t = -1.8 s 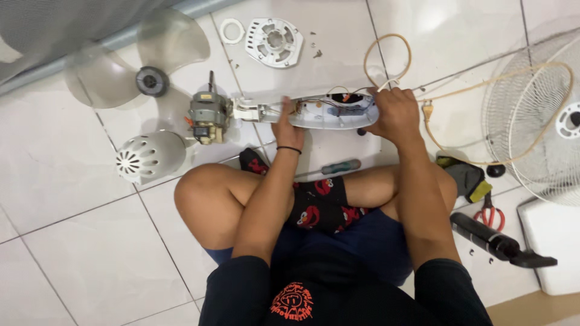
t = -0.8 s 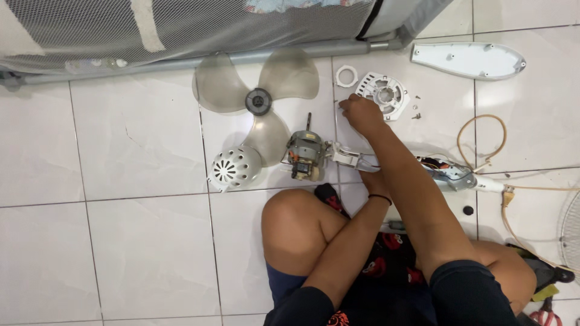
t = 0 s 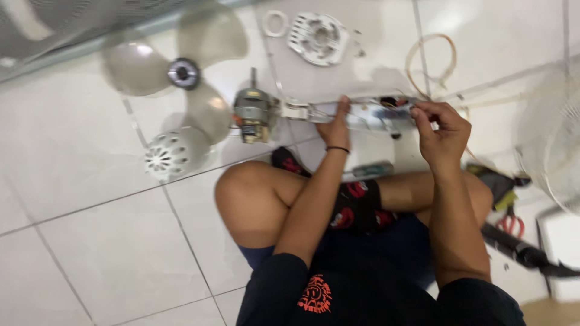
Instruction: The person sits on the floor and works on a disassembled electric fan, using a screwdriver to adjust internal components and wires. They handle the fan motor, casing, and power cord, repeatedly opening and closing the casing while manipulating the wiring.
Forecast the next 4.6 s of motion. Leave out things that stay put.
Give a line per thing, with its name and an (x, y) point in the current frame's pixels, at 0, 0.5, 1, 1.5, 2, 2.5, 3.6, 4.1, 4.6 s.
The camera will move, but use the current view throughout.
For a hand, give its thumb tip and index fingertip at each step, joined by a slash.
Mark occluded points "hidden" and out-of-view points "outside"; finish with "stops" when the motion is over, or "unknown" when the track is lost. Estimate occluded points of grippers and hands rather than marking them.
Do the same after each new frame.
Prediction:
green-handled screwdriver: (367, 170) (367, 170) (367, 170) (367, 170) (367, 170) (367, 170) (367, 175) (410, 162) (401, 149)
right hand: (409, 109)/(412, 105) (378, 127)/(379, 124) (381, 118)/(381, 117) (381, 118)/(379, 119) (382, 118)/(384, 122) (381, 117)/(385, 122) (380, 182)/(378, 171) (414, 175)/(424, 164) (404, 161)/(411, 150)

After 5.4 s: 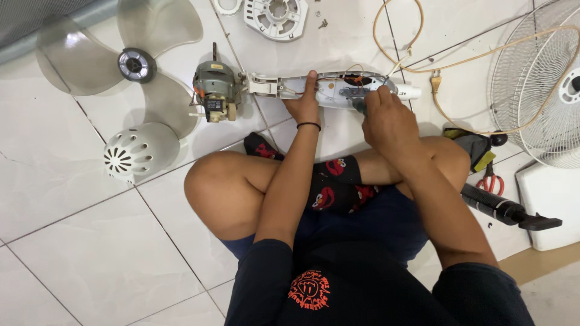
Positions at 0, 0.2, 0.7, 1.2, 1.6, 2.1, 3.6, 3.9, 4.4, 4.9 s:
green-handled screwdriver: (360, 106) (357, 96) (356, 92) (350, 91) hidden hidden (355, 90) stops
right hand: (366, 113)/(371, 105) (358, 109)/(370, 97) (367, 95)/(367, 89) (360, 101)/(365, 95) (368, 101)/(362, 88) (367, 107)/(366, 88) (358, 106)/(368, 100) (374, 102)/(371, 96) (373, 99)/(375, 96) (376, 95)/(376, 93)

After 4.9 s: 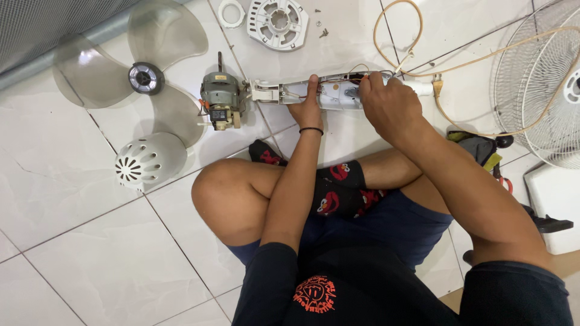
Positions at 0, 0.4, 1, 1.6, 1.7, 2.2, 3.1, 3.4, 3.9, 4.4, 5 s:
right hand: (376, 99)/(377, 96) (372, 100)/(373, 97) (374, 100)/(374, 97) (375, 99)/(372, 94) (376, 97)/(374, 96) (373, 101)/(370, 97) (365, 108)/(367, 108) (369, 115)/(368, 112) (370, 111)/(362, 105) (372, 111)/(362, 105) (366, 107)/(363, 105)

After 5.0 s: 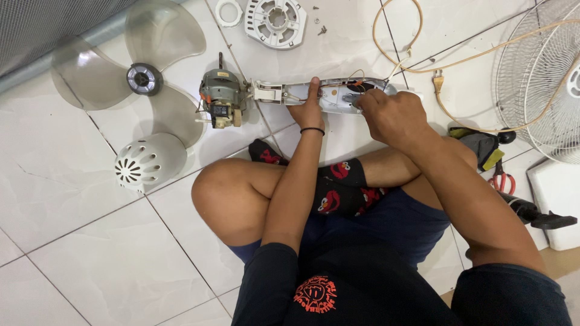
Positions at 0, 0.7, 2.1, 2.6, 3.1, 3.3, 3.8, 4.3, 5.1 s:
white fan neck casing with wired motor: (329, 96) (329, 96) (305, 92) (331, 96) (332, 89) (330, 83) (332, 78) stops
green-handled screwdriver: (356, 101) (356, 101) (286, 59) (433, 130) (426, 135) (428, 141) (409, 148) (412, 148) (413, 152)
left hand: (317, 80)/(292, 83) (318, 81)/(296, 81) (315, 83)/(300, 81) (316, 83)/(300, 82) (316, 84)/(302, 89) (314, 85)/(302, 89) (357, 112)/(366, 119) (362, 120)/(366, 118) (367, 131)/(368, 122)
right hand: (366, 105)/(363, 103) (367, 109)/(360, 105) (299, 75)/(305, 57) (440, 143)/(453, 136) (435, 146)/(446, 138) (439, 152)/(449, 145) (422, 158)/(429, 150) (424, 158)/(431, 150) (425, 165)/(434, 154)

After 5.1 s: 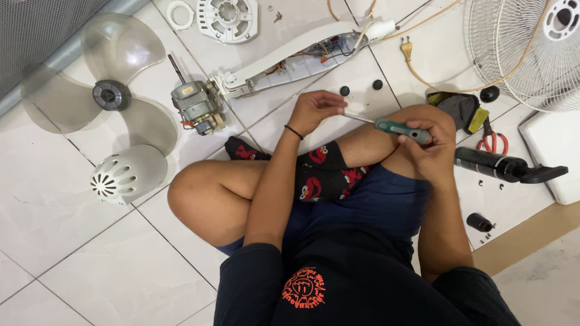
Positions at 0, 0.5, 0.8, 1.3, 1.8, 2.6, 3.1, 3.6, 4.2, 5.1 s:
green-handled screwdriver: (388, 126) (390, 122) (391, 122) (392, 123) (391, 122) (391, 117) (389, 89) (390, 87) (378, 81) (372, 62)
left hand: (340, 109)/(340, 99) (332, 101)/(331, 84) (332, 101)/(332, 85) (335, 102)/(333, 84) (334, 98)/(330, 82) (333, 95)/(331, 81) (266, 72)/(259, 76) (261, 69)/(247, 70) stops
right hand: (402, 138)/(409, 126) (403, 135)/(414, 124) (404, 135)/(414, 124) (403, 136)/(414, 127) (403, 136)/(413, 126) (415, 122)/(408, 124) (403, 100)/(408, 92) (400, 100)/(407, 91) (380, 93)/(392, 83) (375, 73)/(380, 57)

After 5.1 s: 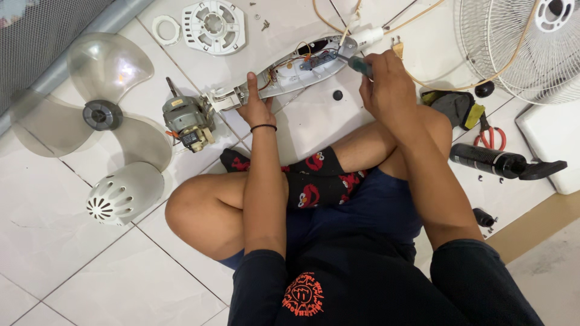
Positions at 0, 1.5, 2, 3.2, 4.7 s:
green-handled screwdriver: (359, 65) (357, 61) (356, 61) (355, 57) (352, 54)
right hand: (363, 77)/(367, 60) (360, 71)/(370, 55) (353, 71)/(377, 56) (364, 71)/(375, 44) (355, 61)/(358, 49)

